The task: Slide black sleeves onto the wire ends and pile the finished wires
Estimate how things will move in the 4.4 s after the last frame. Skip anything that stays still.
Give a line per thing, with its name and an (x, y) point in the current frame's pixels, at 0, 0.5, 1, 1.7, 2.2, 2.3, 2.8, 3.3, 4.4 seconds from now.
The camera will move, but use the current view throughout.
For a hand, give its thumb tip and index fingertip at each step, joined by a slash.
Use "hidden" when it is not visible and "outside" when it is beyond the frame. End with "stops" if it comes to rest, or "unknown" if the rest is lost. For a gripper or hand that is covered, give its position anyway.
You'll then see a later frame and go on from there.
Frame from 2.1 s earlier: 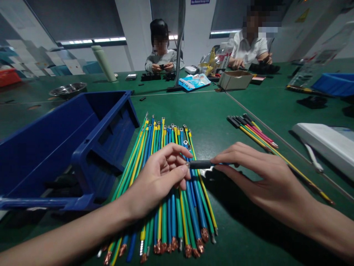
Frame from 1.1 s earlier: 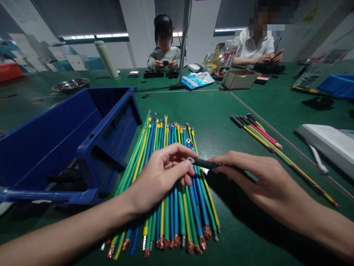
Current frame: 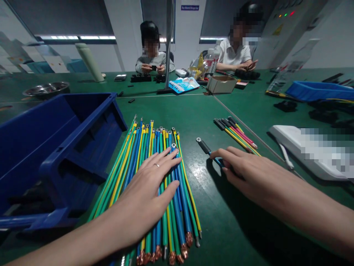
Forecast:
blue wire with black sleeve: (218, 160) (227, 137) (227, 136) (234, 138) stops
left hand: (178, 180)/(183, 161) (177, 179)/(183, 170) (178, 178)/(184, 170) (172, 178)/(179, 165) (173, 176)/(176, 158) (174, 177)/(176, 157) (171, 178)/(178, 157) (172, 180)/(180, 157) (187, 201)/(193, 173)
right hand: (224, 167)/(214, 161) (231, 146)/(225, 141) (230, 137)/(245, 132) (215, 149)/(220, 129) (186, 262)/(174, 168) outside/(175, 169) (183, 244)/(176, 177) (188, 211)/(175, 179) (212, 148)/(197, 145)

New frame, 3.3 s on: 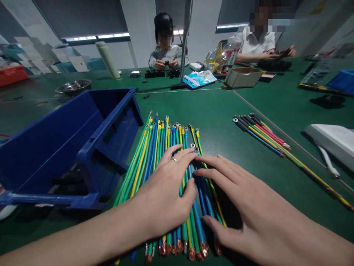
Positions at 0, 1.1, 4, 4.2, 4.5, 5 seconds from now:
thin blue wire with ring terminal: hidden (231, 148) (223, 166) (229, 165) (233, 162) (228, 158)
black sleeve: hidden hidden hidden (191, 193) (182, 159) (179, 154)
left hand: (191, 177)/(199, 154) (209, 200)/(215, 172) unknown
right hand: (209, 211)/(195, 176) (240, 147)/(220, 143) (216, 171)/(210, 171) (221, 168)/(214, 169) (224, 165)/(216, 166) (228, 164)/(212, 162)

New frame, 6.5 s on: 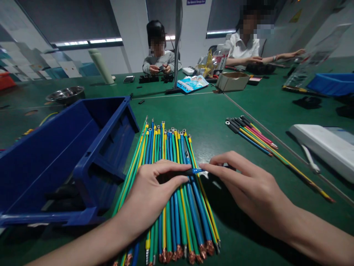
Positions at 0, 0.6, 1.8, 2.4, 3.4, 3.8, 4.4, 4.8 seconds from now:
thin blue wire with ring terminal: (210, 170) (214, 167) (218, 171) (219, 174) (218, 172) (220, 171) (233, 147) (231, 143)
black sleeve: (183, 173) (196, 169) (200, 173) (201, 173) (200, 172) (202, 172) (219, 141) (220, 135)
left hand: (189, 177)/(195, 168) (186, 165)/(188, 173) (188, 170)/(188, 185) (191, 171)/(189, 186) (187, 165)/(183, 185) (188, 168)/(185, 187) (185, 189)/(203, 188) (181, 193)/(201, 192)
right hand: (221, 173)/(200, 170) (221, 170)/(208, 163) (210, 181)/(207, 168) (206, 176)/(204, 170) (221, 172)/(212, 172) (222, 173)/(212, 174) (235, 150)/(228, 149) (247, 149)/(230, 144)

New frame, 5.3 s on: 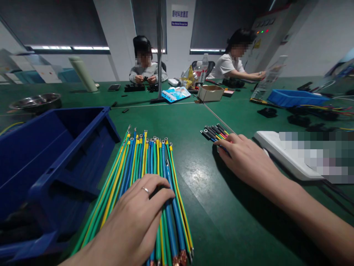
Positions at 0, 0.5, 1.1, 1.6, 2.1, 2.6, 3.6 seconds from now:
thick blue wire with ring terminal: (176, 208) (176, 208) (176, 208) (176, 211) (179, 193) (189, 177) (187, 176)
left hand: (155, 203)/(176, 201) (154, 182)/(163, 181) (150, 177)/(158, 178) (152, 179)/(160, 181) (155, 185)/(166, 190) (171, 206)/(180, 182) (171, 201)/(176, 175)
right hand: (219, 149)/(218, 148) (184, 198)/(176, 172) outside/(162, 184) outside/(163, 190) (186, 257)/(174, 201) (185, 259)/(178, 186) (178, 264)/(168, 173)

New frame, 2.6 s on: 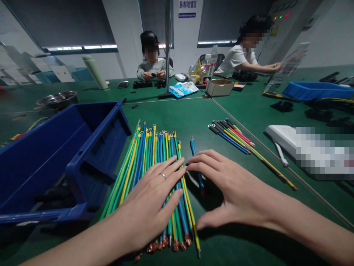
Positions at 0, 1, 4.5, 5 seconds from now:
thick blue wire with ring terminal: (197, 166) (196, 165) (207, 163) (192, 186)
left hand: (181, 191)/(189, 171) (181, 187)/(185, 164) (151, 238)/(158, 218) (149, 206)/(160, 194)
right hand: (195, 234)/(187, 174) (189, 238)/(179, 162) (201, 164)/(197, 164) (195, 189)/(190, 192)

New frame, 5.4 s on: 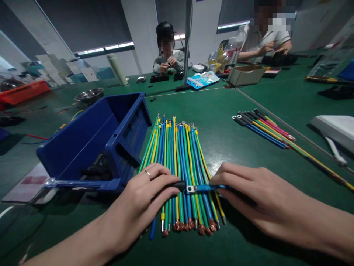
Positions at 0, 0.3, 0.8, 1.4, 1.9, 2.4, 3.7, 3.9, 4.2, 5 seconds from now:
thick blue wire with ring terminal: (217, 188) (215, 186) (212, 195) (212, 188) (212, 195) (212, 197) (212, 194) (210, 192) (212, 202) (208, 196)
black sleeve: (178, 185) (177, 185) (183, 196) (184, 190) (184, 196) (183, 200) (192, 195) (191, 193) (196, 202) (196, 196)
left hand: (172, 189)/(184, 183) (170, 188)/(181, 181) (174, 199)/(187, 191) (173, 198)/(187, 182) (176, 201)/(193, 192) (180, 206)/(192, 194) (180, 199)/(189, 192) (182, 196)/(190, 190) (187, 205)/(197, 197) (185, 195)/(187, 211)
right hand: (221, 193)/(213, 196) (223, 192)/(210, 190) (226, 199)/(208, 194) (224, 189)/(208, 187) (231, 195)/(208, 193) (230, 201)/(208, 197) (221, 199)/(205, 187) (219, 200)/(200, 188) (217, 207)/(197, 191) (214, 202)/(198, 191)

